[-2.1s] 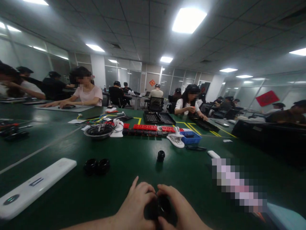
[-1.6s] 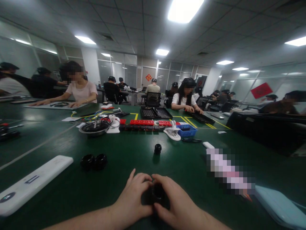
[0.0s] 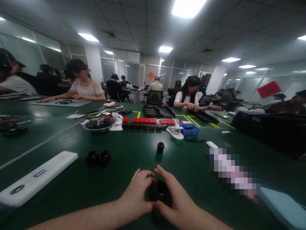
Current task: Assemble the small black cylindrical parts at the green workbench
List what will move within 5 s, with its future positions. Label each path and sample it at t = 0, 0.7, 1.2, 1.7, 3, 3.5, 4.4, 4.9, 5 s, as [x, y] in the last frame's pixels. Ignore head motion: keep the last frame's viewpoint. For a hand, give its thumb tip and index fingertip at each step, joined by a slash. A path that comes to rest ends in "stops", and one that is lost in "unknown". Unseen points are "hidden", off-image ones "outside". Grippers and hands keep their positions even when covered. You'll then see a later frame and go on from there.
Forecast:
left hand: [156, 205]/[158, 186] [155, 205]/[158, 187] [157, 207]/[160, 188] [157, 209]/[160, 188] [157, 207]/[162, 186] [158, 208]/[162, 188] [159, 212]/[161, 188] stops
right hand: [162, 202]/[158, 168] [160, 201]/[157, 170] [161, 201]/[157, 169] [161, 202]/[157, 171] [161, 201]/[155, 177] [162, 201]/[156, 178] [163, 203]/[156, 173] [166, 204]/[156, 177] [164, 202]/[157, 173]

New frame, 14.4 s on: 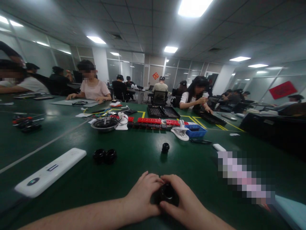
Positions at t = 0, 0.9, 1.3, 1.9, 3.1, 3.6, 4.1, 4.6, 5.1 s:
right hand: [166, 204]/[160, 181] [172, 206]/[163, 175] [171, 204]/[162, 179] [168, 202]/[162, 174] [169, 205]/[160, 180] [167, 205]/[160, 185] [169, 208]/[160, 175] [171, 205]/[163, 174] [171, 207]/[162, 175]

